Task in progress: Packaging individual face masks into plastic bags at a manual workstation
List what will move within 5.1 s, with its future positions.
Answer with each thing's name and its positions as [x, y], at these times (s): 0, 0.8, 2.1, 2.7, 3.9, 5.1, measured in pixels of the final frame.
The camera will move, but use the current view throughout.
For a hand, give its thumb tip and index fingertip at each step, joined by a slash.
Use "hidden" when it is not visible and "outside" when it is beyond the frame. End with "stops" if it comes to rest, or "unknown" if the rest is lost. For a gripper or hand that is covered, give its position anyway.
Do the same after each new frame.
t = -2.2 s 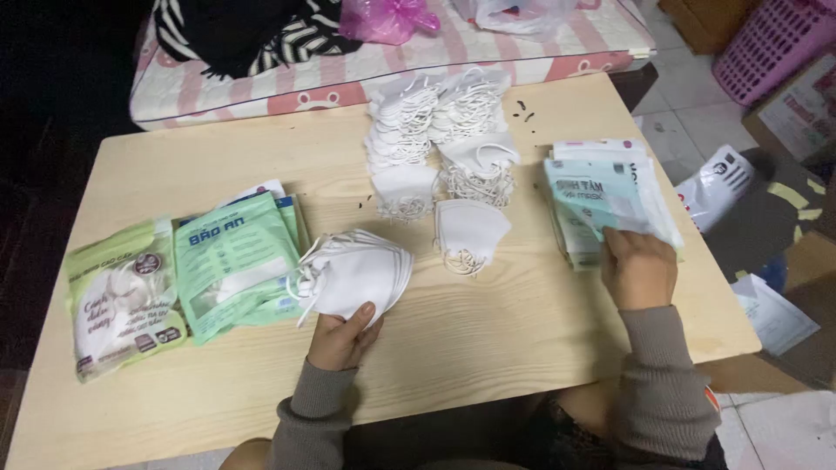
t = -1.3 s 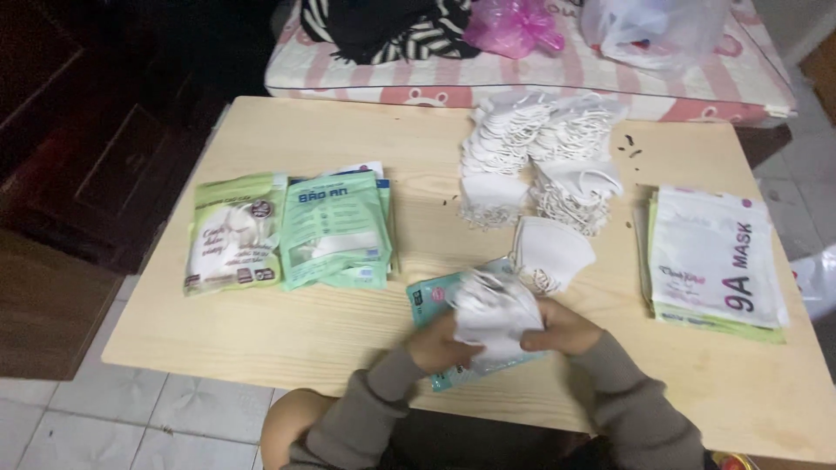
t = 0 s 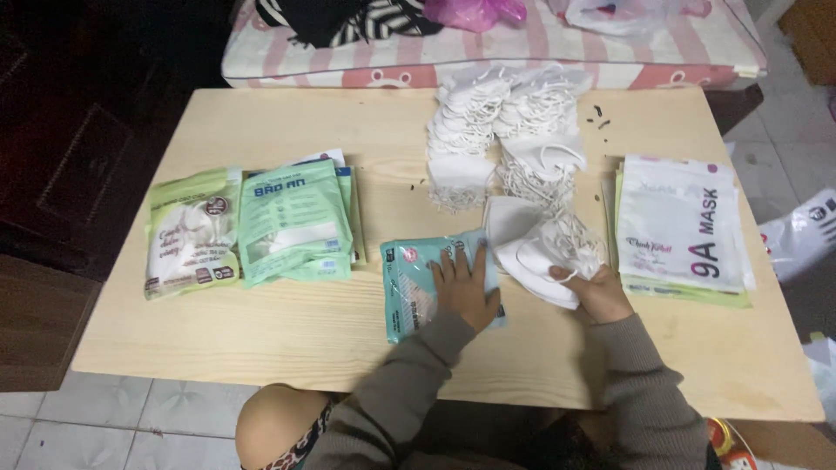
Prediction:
teal zip mask bag: [438, 285] [436, 305] [427, 314] [418, 307] [457, 288] [305, 290]
stack of white face masks: [549, 261] [540, 263] [498, 294] [488, 307] hidden hidden
left hand: [498, 291]/[482, 243] [522, 337]/[499, 279] [469, 296]/[458, 308] [453, 298]/[454, 289] [508, 322]/[502, 298] [280, 334]/[271, 307]
right hand: [545, 269]/[550, 263] [542, 274]/[542, 265] [501, 306]/[497, 276] [488, 325]/[491, 328] [452, 330]/[450, 316] [504, 266]/[492, 285]

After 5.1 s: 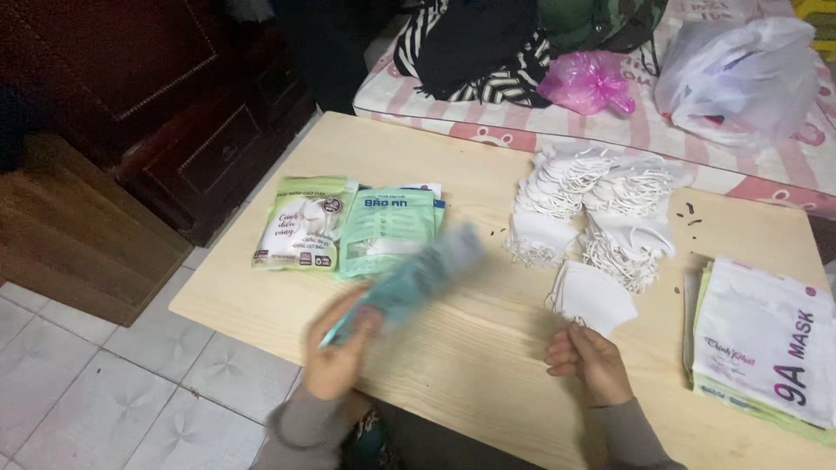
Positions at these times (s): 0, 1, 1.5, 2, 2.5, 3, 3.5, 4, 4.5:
teal zip mask bag: [402, 287] [308, 236] [282, 306] [279, 307] [232, 289] [331, 210] stops
stack of white face masks: hidden [317, 236] [288, 304] [283, 319] [309, 262] [335, 205] stops
left hand: [372, 318]/[370, 293] [418, 297]/[395, 267] [323, 324]/[253, 280] [326, 364]/[277, 303] [226, 344]/[209, 322] [356, 242]/[361, 225] [460, 300]/[449, 263] [534, 300]/[539, 293] [521, 288]/[525, 284]
right hand: [573, 325]/[555, 340] [595, 312]/[636, 297] [479, 325]/[484, 306] [398, 291]/[377, 246] [398, 284]/[378, 242] [397, 285]/[375, 242] [499, 283]/[515, 247] [602, 310]/[630, 292] [621, 297]/[628, 296]

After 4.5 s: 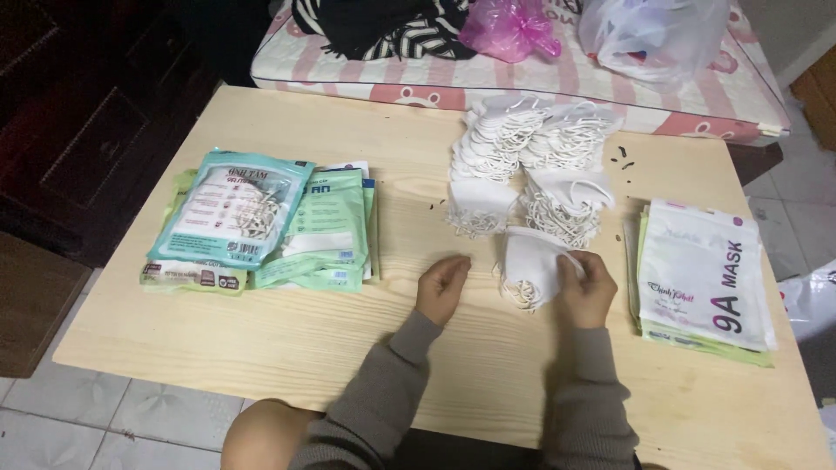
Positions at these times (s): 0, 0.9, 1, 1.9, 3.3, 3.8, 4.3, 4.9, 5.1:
stack of white face masks: [536, 265] [485, 305] [481, 303] [485, 296] [476, 301] stops
left hand: [463, 264]/[467, 258] [469, 274]/[477, 264] [465, 272]/[471, 270] [446, 268]/[457, 270] [452, 274]/[457, 268] [449, 267]/[458, 263] [440, 268]/[449, 266] [452, 271]/[458, 268] [451, 271]/[457, 265]
right hand: [563, 256]/[569, 254] [549, 265]/[565, 248] [553, 263]/[567, 258] [505, 276]/[513, 267] [552, 258]/[560, 254] [516, 270]/[519, 267] [506, 273]/[511, 272] [541, 262]/[571, 240] [561, 255]/[569, 250]

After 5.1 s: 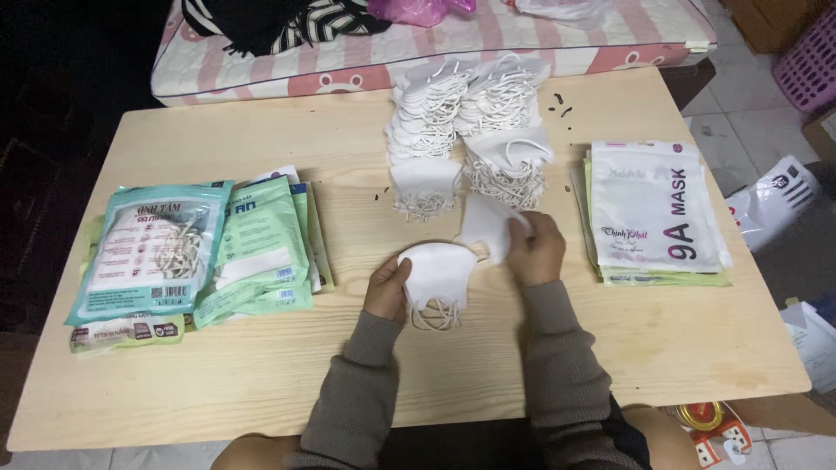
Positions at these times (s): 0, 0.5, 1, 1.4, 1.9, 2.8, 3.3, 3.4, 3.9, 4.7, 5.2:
stack of white face masks: [438, 281] [439, 274] [427, 269] [392, 258] [396, 260] [433, 279] [423, 277] [420, 279] [435, 273] [438, 277] [432, 276]
small pile of white face masks: [425, 187] [425, 187] [416, 181] [420, 192] [479, 210] [462, 224] stops
left hand: [409, 259]/[415, 252] [404, 251]/[415, 244] [400, 252]/[404, 240] [363, 252]/[361, 239] [366, 250]/[364, 238] [412, 256]/[415, 245] [397, 251]/[402, 240] [399, 251]/[404, 239] [399, 251]/[412, 241] [404, 255]/[411, 241] [409, 259]/[410, 242]
right hand: [513, 220]/[520, 213] [456, 247]/[458, 241] [418, 212]/[414, 172] [428, 219]/[422, 197] [524, 234]/[518, 197] [519, 224]/[524, 207] [500, 229]/[512, 216] [483, 239]/[494, 225] [467, 242]/[474, 236] [466, 244]/[474, 235] [464, 236]/[471, 226]

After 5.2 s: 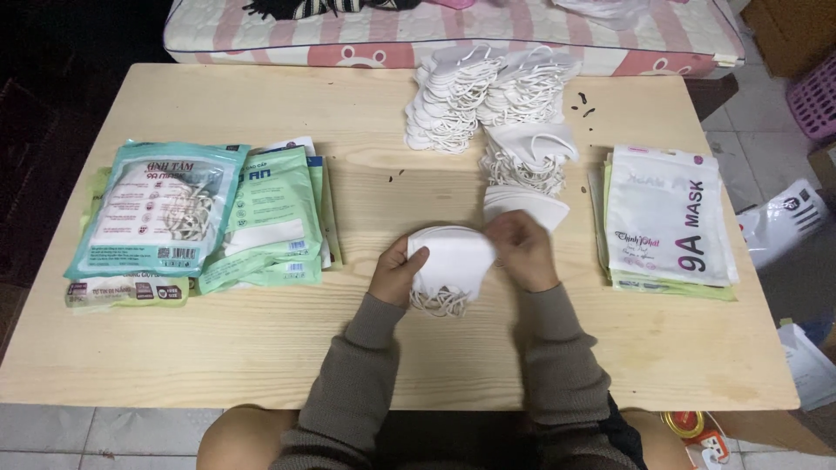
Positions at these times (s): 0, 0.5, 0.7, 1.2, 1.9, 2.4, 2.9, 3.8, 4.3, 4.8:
stack of white face masks: [448, 266] [449, 271] [447, 269] [448, 266] [448, 268] [445, 265] [445, 264] [449, 270] [450, 264] [428, 255]
left hand: [427, 247]/[428, 230] [427, 250]/[428, 232] [427, 246]/[427, 228] [417, 240]/[422, 228] [429, 248]/[427, 231] [425, 245]/[425, 229] [415, 237]/[422, 228] [428, 251]/[428, 231] [419, 240]/[421, 226] [403, 242]/[382, 218]
right hand: [486, 229]/[493, 220] [533, 228]/[553, 202] [547, 211]/[552, 209] [484, 238]/[488, 234] [531, 229]/[556, 202] [549, 215]/[545, 211] [485, 241]/[484, 234] [536, 214]/[539, 210] [491, 232]/[494, 223] [466, 256]/[451, 217]

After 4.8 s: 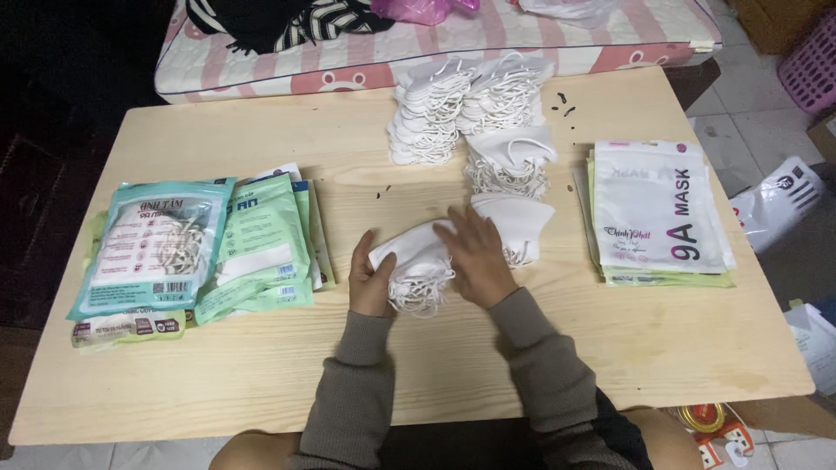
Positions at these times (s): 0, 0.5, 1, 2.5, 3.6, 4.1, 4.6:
stack of white face masks: [415, 265] [415, 255] [417, 260] [398, 276] [410, 290] stops
left hand: [390, 254]/[368, 233] [362, 247]/[383, 241] [372, 259]/[381, 229] [359, 249]/[376, 241] [372, 245]/[400, 250] [380, 242]/[407, 243] [382, 245]/[402, 245]
right hand: [453, 262]/[434, 226] [422, 286]/[431, 244] [419, 278]/[423, 255] [397, 299]/[407, 281] [424, 280]/[420, 257] [422, 275]/[412, 264] [421, 280]/[412, 267]

